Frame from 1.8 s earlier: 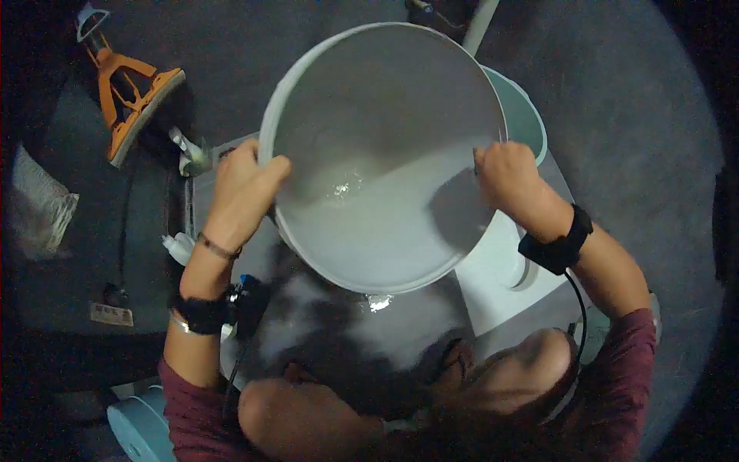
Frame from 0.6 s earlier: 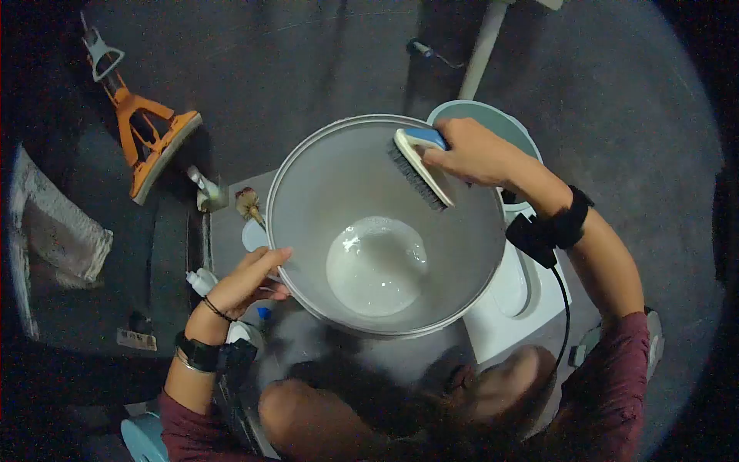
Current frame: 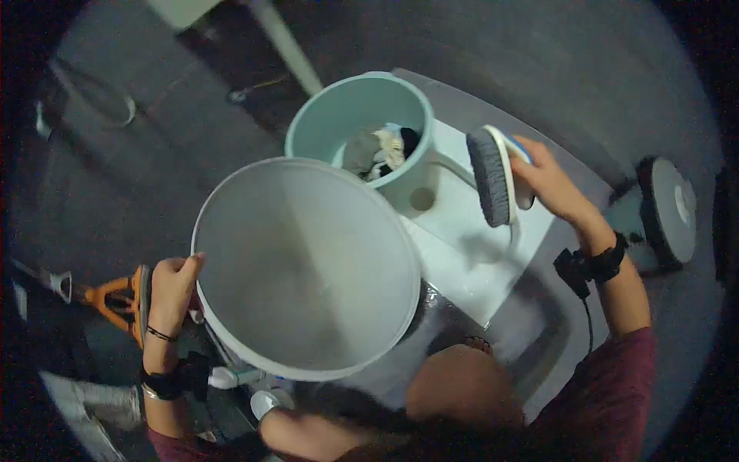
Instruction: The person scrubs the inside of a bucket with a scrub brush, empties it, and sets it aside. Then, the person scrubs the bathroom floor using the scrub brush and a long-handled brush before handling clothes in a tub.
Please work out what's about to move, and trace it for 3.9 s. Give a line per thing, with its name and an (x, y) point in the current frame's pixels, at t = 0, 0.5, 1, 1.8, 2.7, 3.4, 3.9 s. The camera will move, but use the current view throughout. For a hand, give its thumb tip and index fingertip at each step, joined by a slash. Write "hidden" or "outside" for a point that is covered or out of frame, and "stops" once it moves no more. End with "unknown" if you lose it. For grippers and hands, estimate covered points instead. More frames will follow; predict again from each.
large white plastic bucket: (306, 269) (418, 264) (437, 256) (272, 291) (227, 378) (213, 385) (198, 380)
blue and white scrub brush: (499, 176) (477, 300) (464, 318) (465, 199) hidden hidden hidden
left hand: (199, 249)/(195, 277) (386, 222)/(344, 207) (411, 220)/(386, 192) (182, 280)/(186, 284) (202, 357)/(198, 337) (183, 350)/(178, 326) (175, 353)/(169, 331)
right hand: (507, 160)/(499, 158) (481, 287)/(473, 299) (466, 305)/(462, 318) (461, 187)/(463, 163) (307, 325)/(312, 314) (324, 323)/(330, 318) (312, 318)/(317, 313)

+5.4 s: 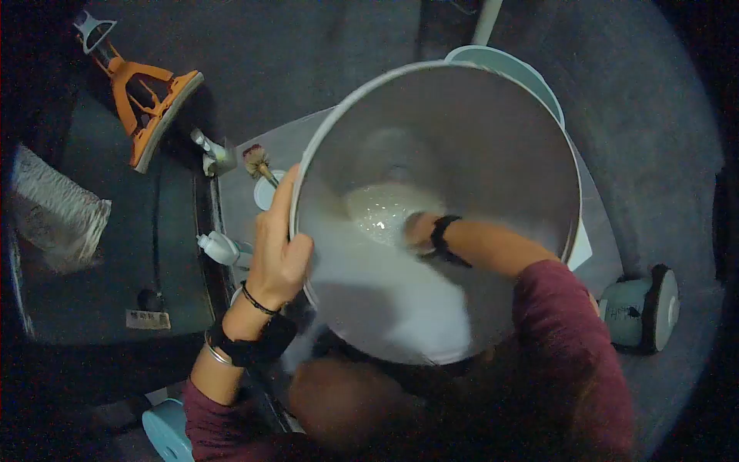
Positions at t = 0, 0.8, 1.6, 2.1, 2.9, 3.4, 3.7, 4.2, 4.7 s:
large white plastic bucket: (434, 214) (415, 230) (390, 250) (392, 226) (374, 213) (397, 223) (427, 227) (425, 213) (420, 216)
blue and white scrub brush: (409, 233) (398, 276) (407, 263) (359, 240) (335, 233) (425, 243) (411, 270) (409, 221) (415, 215)
left hand: (301, 233)/(297, 167) (285, 259)/(275, 194) (284, 287)/(268, 224) (283, 297)/(262, 255) (276, 290)/(251, 239) (300, 197)/(306, 152) (334, 172)/(349, 152) (350, 188)/(350, 173) (350, 196)/(347, 183)
right hand: (412, 237)/(412, 228) (385, 264)/(399, 272) (399, 258)/(407, 251) (360, 239)/(363, 240) (335, 228)/(348, 224) (438, 253)/(426, 233) (421, 275)/(411, 264) (414, 236)/(417, 222) (419, 223)/(422, 216)

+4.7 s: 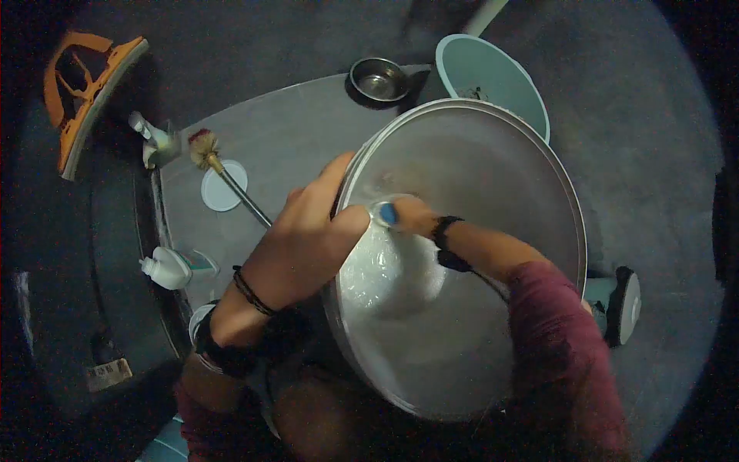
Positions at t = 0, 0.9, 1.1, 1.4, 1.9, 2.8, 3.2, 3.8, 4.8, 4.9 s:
large white plastic bucket: (457, 259) (458, 261) (457, 262) (454, 263) (456, 261) (461, 263) (462, 273) (460, 280) (456, 280) (452, 284)
blue and white scrub brush: (390, 215) (379, 257) (416, 264) (372, 234) (371, 241) (359, 289) (398, 305) (380, 304) (390, 310) (376, 280)
left hand: (357, 226)/(352, 208) (358, 225)/(355, 211) (365, 221)/(362, 210) (362, 226)/(359, 208) (362, 223)/(367, 200) (366, 219)/(366, 208) (380, 223)/(380, 214) (383, 224)/(377, 217) (379, 213)/(382, 190) (379, 229)/(385, 200)
right hand: (395, 224)/(397, 217) (377, 267)/(381, 252) (414, 277)/(415, 261) (367, 238)/(372, 231) (370, 245)/(369, 231) (358, 295)/(359, 286) (393, 306)/(394, 299) (361, 295)/(364, 287) (368, 300)/(372, 292) (344, 269)/(351, 263)

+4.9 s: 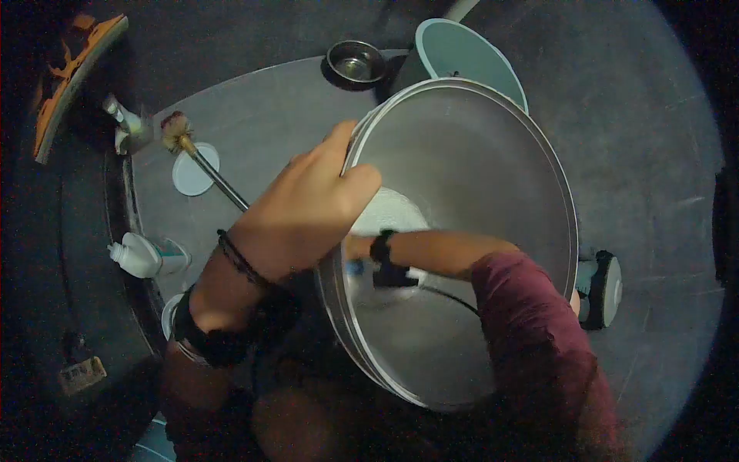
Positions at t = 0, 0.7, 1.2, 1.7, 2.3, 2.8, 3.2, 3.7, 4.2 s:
large white plastic bucket: (450, 243) (459, 257) (476, 259) (479, 251) (481, 243) (471, 242) (476, 243) (481, 245) (479, 257)
blue and white scrub brush: (354, 263) (380, 296) (384, 168) (401, 150) (342, 211) (356, 280) (408, 118) (457, 115) (421, 135)
left hand: (367, 182)/(372, 153) (359, 162)/(357, 147) (366, 170)/(383, 128) (363, 169)/(378, 127) (368, 156)/(384, 122) (357, 117)/(347, 121) unknown
right hand: (321, 254)/(328, 247) (361, 300)/(346, 290) (394, 162)/(398, 166) (414, 135)/(414, 134) (358, 198)/(367, 182) (365, 287)/(365, 258) (412, 97)/(402, 93) (479, 97)/(462, 99) (408, 186)/(383, 166)

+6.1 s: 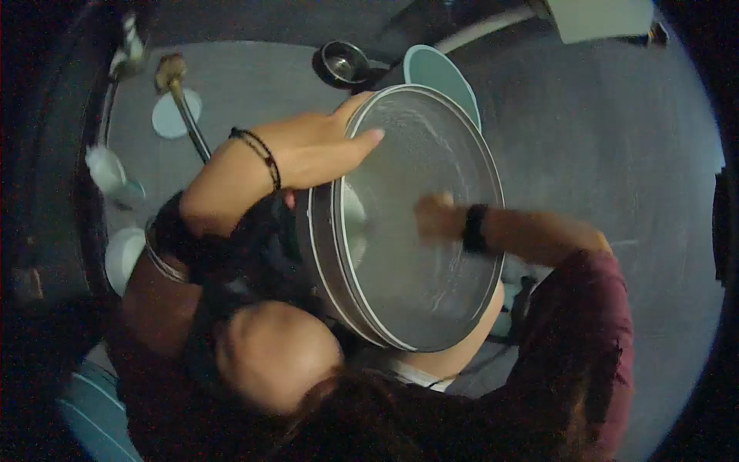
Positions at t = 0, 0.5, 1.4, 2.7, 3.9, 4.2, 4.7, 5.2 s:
large white plastic bucket: (404, 219) (420, 189) (423, 193) (426, 205) (429, 170) (434, 169) (444, 184) (461, 189)
blue and white scrub brush: (433, 219) (417, 235) (377, 281) (432, 307) (344, 178) (302, 253) (363, 229) (509, 151)
left hand: (377, 133)/(362, 97) (364, 116)/(357, 82) (363, 136)/(360, 89) (366, 135)/(370, 92) (348, 146)/(349, 91) (356, 137)/(361, 82) (364, 129)/(339, 86) (414, 90)/(375, 99)
right hand: (416, 225)/(416, 222) (400, 238)/(404, 237) (363, 269)/(368, 276) (437, 303)/(439, 302) (337, 189)/(342, 184) (308, 251)/(308, 245) (366, 228)/(363, 223) (519, 143)/(508, 124)

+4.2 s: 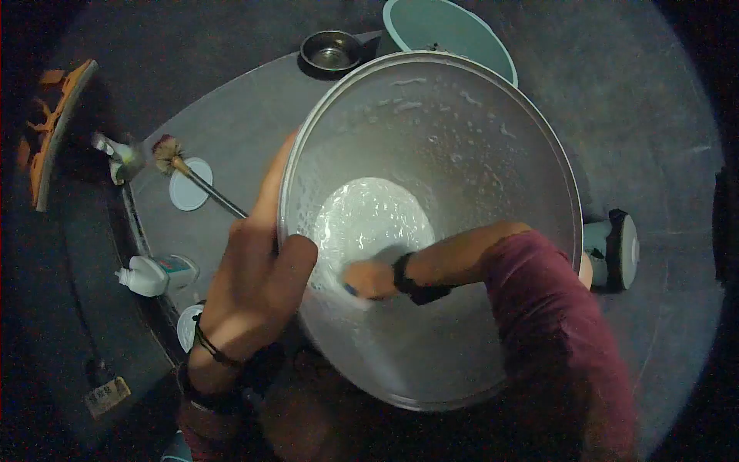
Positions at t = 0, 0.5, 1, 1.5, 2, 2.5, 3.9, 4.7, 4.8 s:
large white plastic bucket: (431, 231) (456, 239) (489, 230) (418, 148) (466, 139) (473, 166) (366, 237) (280, 263) (278, 266)
blue and white scrub brush: (356, 285) (409, 255) (556, 142) (535, 225) (533, 276) hidden hidden hidden hidden
left hand: (294, 236)/(289, 140) (303, 218)/(273, 153) (323, 152)/(300, 170) (314, 8)/(275, 37) (432, 9)/(348, 26) outside/(356, 97) (324, 248)/(317, 245) (236, 283)/(254, 280) (236, 284)/(252, 280)
right hand: (361, 282)/(361, 275) (411, 255)/(409, 247) (568, 128)/(544, 98) (540, 217)/(541, 214) (528, 261)/(533, 250) (573, 169)/(543, 163) (335, 133)/(371, 146) (155, 166)/(193, 162) (155, 163)/(191, 164)

